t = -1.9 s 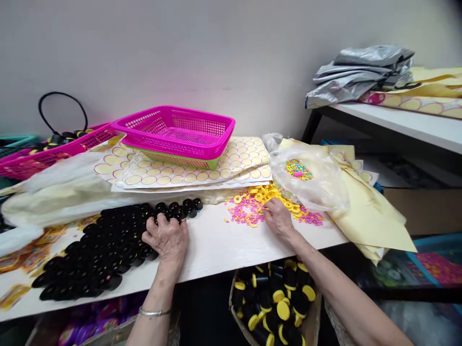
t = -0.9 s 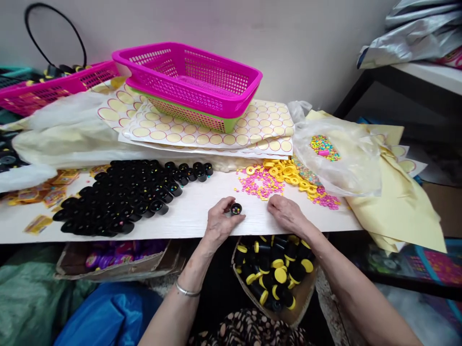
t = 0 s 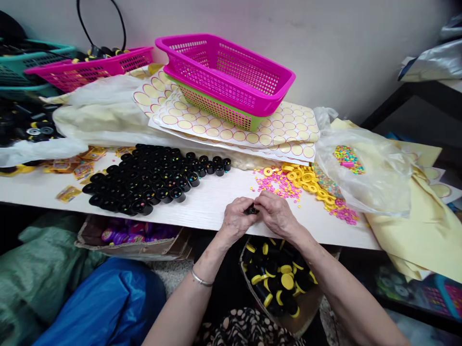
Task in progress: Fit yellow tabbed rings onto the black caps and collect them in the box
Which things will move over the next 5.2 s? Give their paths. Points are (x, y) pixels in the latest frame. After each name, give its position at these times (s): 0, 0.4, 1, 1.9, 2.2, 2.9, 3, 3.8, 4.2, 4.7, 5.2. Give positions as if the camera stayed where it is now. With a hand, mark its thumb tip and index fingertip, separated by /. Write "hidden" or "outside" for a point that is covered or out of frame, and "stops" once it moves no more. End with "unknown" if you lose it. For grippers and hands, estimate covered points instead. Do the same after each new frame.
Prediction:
black cylindrical cap: (250, 209) (251, 210) (252, 208) (253, 212) (253, 212) (252, 215) (252, 215) (254, 217) (256, 212) (253, 217) (253, 218)
left hand: (260, 214)/(261, 208) (257, 215)/(260, 209) (260, 216)/(258, 206) (244, 209)/(248, 197) (251, 203)/(255, 207) (255, 204)/(259, 207) (256, 204)/(259, 207) (258, 200)/(257, 208) (257, 201)/(257, 208) (256, 201)/(256, 207) (254, 203)/(255, 209)
right hand: (258, 205)/(254, 210) (259, 207)/(255, 214) (278, 181)/(273, 180) (258, 211)/(260, 206) (255, 211)/(258, 209) (256, 204)/(253, 206) (255, 204)/(252, 206) (258, 201)/(256, 206) (260, 201)/(256, 205) (256, 202)/(255, 209) (256, 202)/(255, 210)

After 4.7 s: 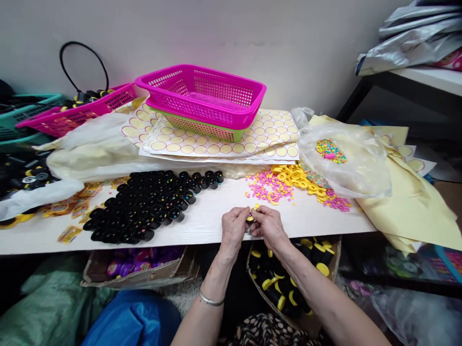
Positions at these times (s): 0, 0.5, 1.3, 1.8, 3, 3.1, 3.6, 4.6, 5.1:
black cylindrical cap: (250, 224) (251, 225) (251, 226) (254, 232) (301, 345) outside outside outside (333, 339)
yellow tabbed ring: (250, 217) (251, 220) (256, 222) (255, 226) outside outside (328, 337) (333, 317) (328, 310)
left hand: (251, 208)/(252, 213) (249, 210)/(252, 215) (264, 231)/(261, 222) (257, 216)/(258, 223) outside/(340, 345) outside outside outside/(349, 333) outside/(337, 325)
right hand: (250, 209)/(251, 216) (250, 208)/(251, 216) (261, 219)/(256, 222) (258, 219)/(256, 225) (351, 338)/(309, 315) outside/(315, 339) outside outside/(351, 336) outside/(332, 323)

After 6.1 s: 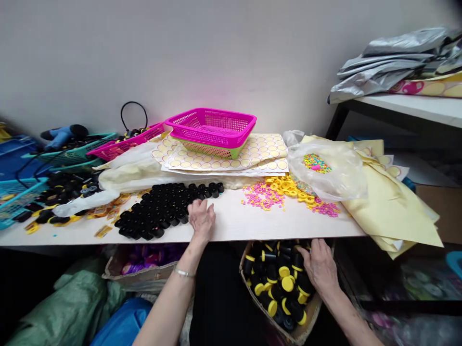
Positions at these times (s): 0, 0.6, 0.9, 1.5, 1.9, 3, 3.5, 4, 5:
black cylindrical cap: hidden hidden (238, 214) (247, 220) (246, 221) hidden hidden (254, 220) (254, 220)
left hand: (213, 206)/(211, 204) (217, 194)/(214, 192) (238, 217)/(237, 210) (250, 226)/(248, 214) (252, 226)/(247, 213) unknown
right hand: (302, 247)/(309, 243) (286, 210)/(283, 210) (284, 210)/(282, 214) (277, 212)/(278, 214) (277, 213)/(279, 216) (242, 207)/(243, 211) (400, 303)/(391, 296) outside outside

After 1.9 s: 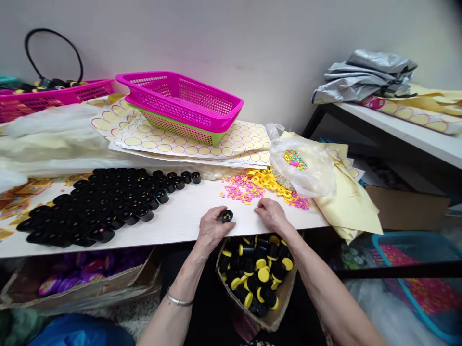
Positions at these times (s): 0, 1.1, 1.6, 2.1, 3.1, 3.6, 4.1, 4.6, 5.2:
black cylindrical cap: (227, 216) hidden hidden (237, 217) stops
right hand: (259, 207)/(260, 210) (224, 202)/(222, 205) (348, 279)/(342, 273) (394, 310)/(388, 297) (391, 315)/(388, 316) (384, 314)/(373, 301) (379, 311)/(372, 294) (377, 310)/(369, 296) (303, 323)/(292, 316)

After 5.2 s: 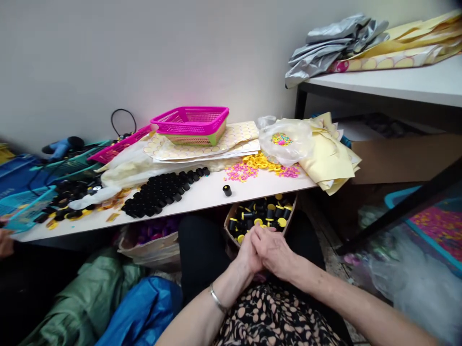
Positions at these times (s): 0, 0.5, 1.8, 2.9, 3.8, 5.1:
black cylindrical cap: (227, 190) (227, 190) (227, 190) (227, 190) (227, 190) (195, 203)
left hand: (258, 220)/(268, 227) (205, 217)/(225, 214) (242, 215)/(265, 225) (194, 203)/(193, 198) (172, 212)/(172, 199) (197, 205)/(193, 201)
right hand: (261, 235)/(255, 234) (193, 264)/(186, 252) (249, 262)/(234, 255) (172, 199)/(173, 200) (178, 193)/(180, 197) (182, 183)/(179, 184)

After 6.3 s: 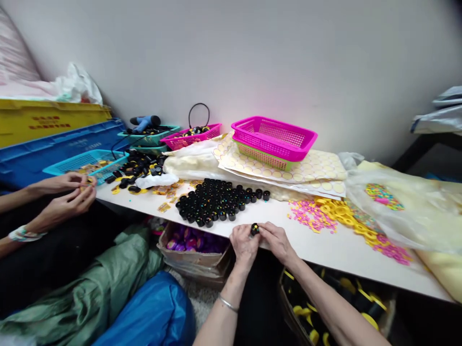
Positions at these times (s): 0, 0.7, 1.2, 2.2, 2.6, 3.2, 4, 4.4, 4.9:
black cylindrical cap: (255, 229) (254, 229) (261, 223) (268, 224) (268, 224) (268, 224) (268, 226) stops
yellow tabbed ring: hidden hidden hidden hidden (300, 240) (286, 229) (268, 222) stops
left hand: (260, 234)/(257, 229) (258, 233)/(254, 226) (267, 227)/(257, 223) (243, 314)/(278, 292) (260, 261)/(273, 255) (230, 230)/(238, 225) (267, 218)/(269, 220) (269, 219)/(269, 219) (271, 215)/(270, 222)
right hand: (263, 230)/(256, 231) (262, 252)/(254, 237) (368, 270)/(363, 273) (368, 226)/(365, 225) (301, 235)/(300, 239) (285, 234)/(283, 230) (267, 225)/(265, 225) (271, 215)/(267, 223) (270, 216)/(271, 222)

